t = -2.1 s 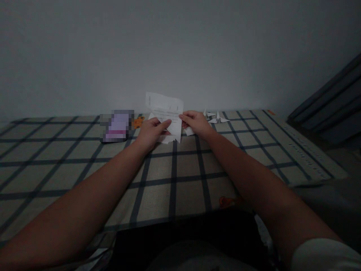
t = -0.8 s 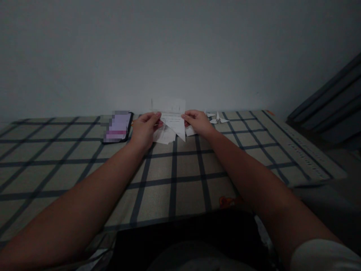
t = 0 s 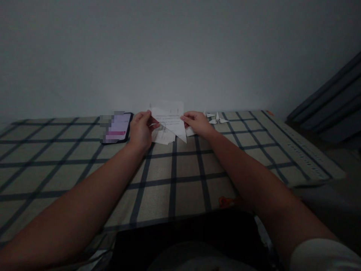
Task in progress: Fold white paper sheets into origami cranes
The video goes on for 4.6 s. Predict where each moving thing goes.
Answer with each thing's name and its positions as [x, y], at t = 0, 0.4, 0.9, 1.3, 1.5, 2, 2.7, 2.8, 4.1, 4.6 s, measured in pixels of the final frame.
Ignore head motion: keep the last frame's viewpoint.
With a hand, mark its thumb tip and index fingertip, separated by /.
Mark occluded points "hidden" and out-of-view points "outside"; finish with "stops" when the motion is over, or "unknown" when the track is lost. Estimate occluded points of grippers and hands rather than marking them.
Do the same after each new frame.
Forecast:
left hand: [151, 109]/[151, 116] [166, 117]/[164, 123] [166, 118]/[164, 125] [167, 119]/[165, 125] [168, 119]/[166, 124] [159, 112]/[163, 121] [167, 118]/[165, 125] [164, 116]/[163, 122] [155, 111]/[154, 114] [170, 120]/[167, 127]

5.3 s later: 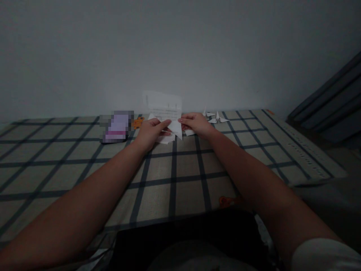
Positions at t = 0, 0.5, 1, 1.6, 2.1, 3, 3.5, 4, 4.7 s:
left hand: [171, 121]/[169, 125] [171, 122]/[169, 127] [172, 124]/[170, 129] [172, 124]/[169, 129] [172, 123]/[169, 128] [165, 116]/[165, 121] [156, 111]/[157, 116] [172, 122]/[169, 129] [174, 125]/[168, 130]

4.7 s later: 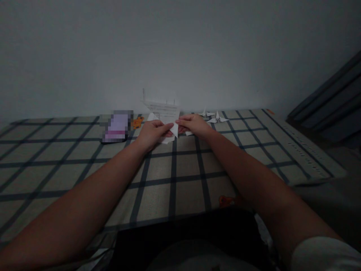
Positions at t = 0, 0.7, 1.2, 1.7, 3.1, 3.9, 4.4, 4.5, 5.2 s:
folded white printed paper sheet: [165, 111] [166, 108] [166, 106] [166, 107] [167, 104] [170, 100] [171, 97] [170, 100] [168, 113]
left hand: [174, 125]/[168, 130] [174, 125]/[169, 129] [171, 121]/[169, 127] [176, 127]/[171, 131] [176, 127]/[171, 130] [178, 133]/[172, 130] [180, 135]/[173, 124] [177, 128]/[170, 123] [165, 116]/[161, 127]
right hand: [175, 123]/[176, 125] [176, 123]/[177, 125] [176, 123]/[177, 125] [175, 123]/[178, 125] [176, 121]/[179, 123] [175, 120]/[178, 123] [176, 119]/[179, 120] [176, 120]/[179, 122] [176, 115]/[179, 122]

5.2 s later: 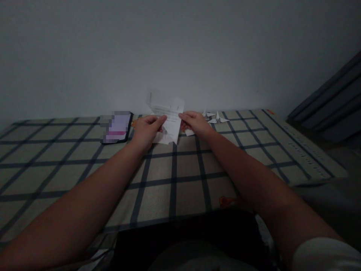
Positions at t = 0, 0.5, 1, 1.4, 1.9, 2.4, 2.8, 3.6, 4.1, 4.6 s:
folded white printed paper sheet: [169, 114] [172, 111] [179, 124] [179, 127] [173, 118] [174, 135] [172, 137] [173, 142] [172, 144] [172, 145]
left hand: [165, 117]/[162, 128] [168, 120]/[168, 124] [169, 125]/[168, 128] [157, 112]/[165, 122] [163, 115]/[160, 121] [172, 123]/[171, 126] [170, 122]/[170, 125] [174, 127]/[172, 131] [175, 129]/[172, 134] [175, 130]/[171, 135]
right hand: [176, 115]/[180, 122] [179, 113]/[183, 118] [190, 100]/[182, 111] [183, 111]/[185, 113] [184, 111]/[186, 112] [177, 120]/[178, 122] [176, 123]/[178, 124] [176, 124]/[179, 125] [176, 122]/[180, 124] [178, 118]/[181, 122]

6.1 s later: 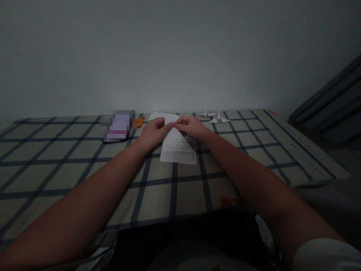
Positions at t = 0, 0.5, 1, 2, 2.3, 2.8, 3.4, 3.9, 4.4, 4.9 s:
folded white printed paper sheet: [177, 145] [174, 138] [174, 138] [170, 132] [170, 133] [170, 133] [169, 132] [170, 130] [174, 138] [161, 127]
left hand: [174, 125]/[168, 130] [167, 117]/[163, 122] [173, 122]/[171, 125] [168, 117]/[165, 118] [173, 123]/[167, 118] [162, 117]/[160, 115] [149, 109]/[152, 109] [154, 106]/[161, 112] [174, 125]/[171, 124] [157, 110]/[153, 111]

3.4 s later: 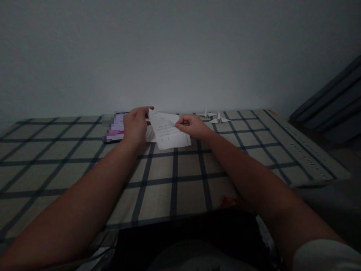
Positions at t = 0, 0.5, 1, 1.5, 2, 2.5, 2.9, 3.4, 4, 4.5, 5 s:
folded white printed paper sheet: [169, 132] [169, 130] [174, 138] [161, 127] [166, 127] [166, 117] [169, 113] [168, 122] stops
left hand: [149, 109]/[152, 109] [154, 106]/[161, 112] [174, 124]/[171, 124] [157, 110]/[153, 111] [161, 111]/[159, 112] [158, 113]/[146, 100] [148, 103]/[154, 113] [166, 119]/[163, 113] [167, 119]/[162, 108] [169, 120]/[169, 118] [169, 118]/[169, 120]
right hand: [175, 126]/[178, 128] [177, 125]/[180, 127] [175, 126]/[176, 126] [179, 123]/[180, 125] [176, 122]/[177, 123] [182, 118]/[177, 112] [184, 106]/[188, 114] [184, 115]/[182, 111] [181, 116]/[184, 112] [180, 115]/[179, 110] [179, 116]/[178, 117]

